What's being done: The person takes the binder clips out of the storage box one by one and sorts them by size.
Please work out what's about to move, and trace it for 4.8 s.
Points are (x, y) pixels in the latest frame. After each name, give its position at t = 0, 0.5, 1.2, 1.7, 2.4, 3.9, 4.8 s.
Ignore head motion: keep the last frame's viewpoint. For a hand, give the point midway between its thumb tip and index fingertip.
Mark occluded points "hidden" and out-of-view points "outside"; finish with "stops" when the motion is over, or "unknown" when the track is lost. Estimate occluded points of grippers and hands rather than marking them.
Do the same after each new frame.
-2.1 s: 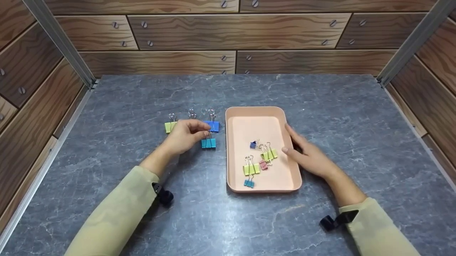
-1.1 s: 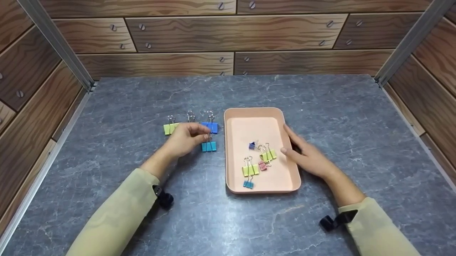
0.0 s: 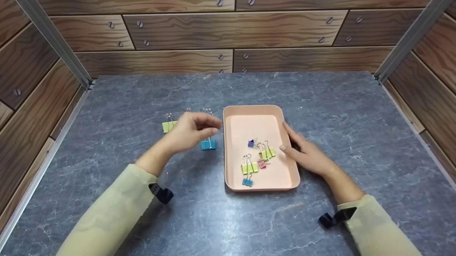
medium yellow-green binder clip: (249, 168) (249, 168) (249, 168) (249, 168) (249, 167) (241, 145) (202, 131)
left hand: (227, 132) (250, 149) (254, 154) (256, 161) (257, 160) (248, 137) (209, 123)

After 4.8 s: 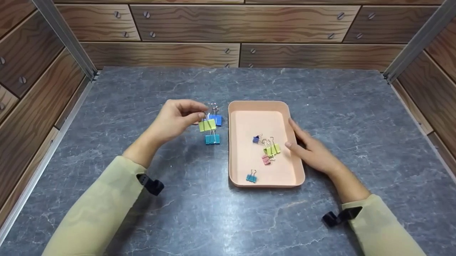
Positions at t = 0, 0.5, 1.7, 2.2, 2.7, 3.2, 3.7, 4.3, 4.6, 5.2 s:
medium yellow-green binder clip: (207, 125) (198, 126) (194, 137) stops
left hand: (214, 117) (205, 119) (202, 130) (201, 131) (201, 131) (201, 132) (197, 129) (215, 122) (235, 127) (268, 145)

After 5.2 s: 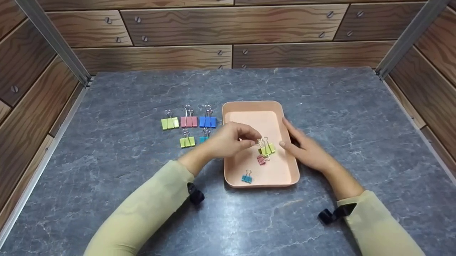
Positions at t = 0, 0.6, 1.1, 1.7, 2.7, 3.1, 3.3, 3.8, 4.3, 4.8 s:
medium yellow-green binder clip: (267, 150) (267, 150) (267, 150) (268, 149) (269, 149) (272, 146) (271, 145) (265, 134) (251, 125) (220, 119)
left hand: (263, 145) (265, 143) (268, 144) (270, 146) (271, 145) (274, 142) (274, 139) (268, 129) (255, 119) (224, 113)

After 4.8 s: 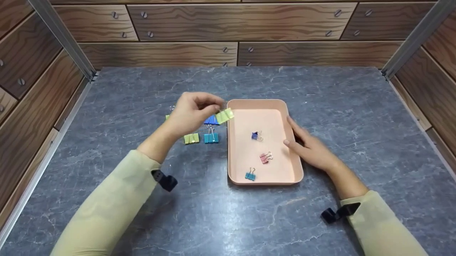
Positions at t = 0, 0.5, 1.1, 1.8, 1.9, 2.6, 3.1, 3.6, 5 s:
medium yellow-green binder clip: (224, 116) (196, 120) (177, 124) (174, 134) (174, 135) (173, 136) (172, 137) (172, 137) hidden
left hand: (229, 110) (200, 116) (183, 120) (181, 129) (182, 129) (181, 131) (180, 131) (180, 132) (227, 135)

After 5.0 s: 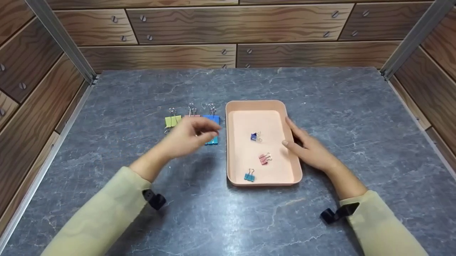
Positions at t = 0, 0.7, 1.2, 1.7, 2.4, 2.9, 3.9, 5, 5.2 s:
small teal binder clip: (249, 177) (249, 177) (249, 177) (250, 178) (249, 179) (252, 169) (221, 144) (210, 155) (210, 156)
left hand: (226, 137) (255, 157) (259, 170) (259, 175) (260, 175) (260, 165) (226, 141) (217, 151) (217, 152)

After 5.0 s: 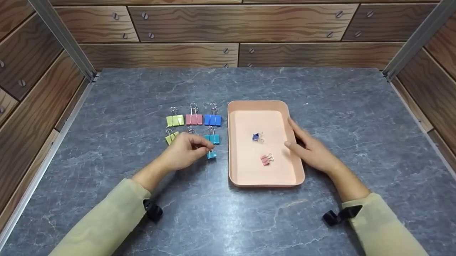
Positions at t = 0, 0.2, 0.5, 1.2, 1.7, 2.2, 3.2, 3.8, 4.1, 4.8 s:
left hand: (218, 152) (219, 153) (220, 154) (220, 155) (220, 147) (242, 141) (277, 156) (279, 162) (279, 161) (276, 165)

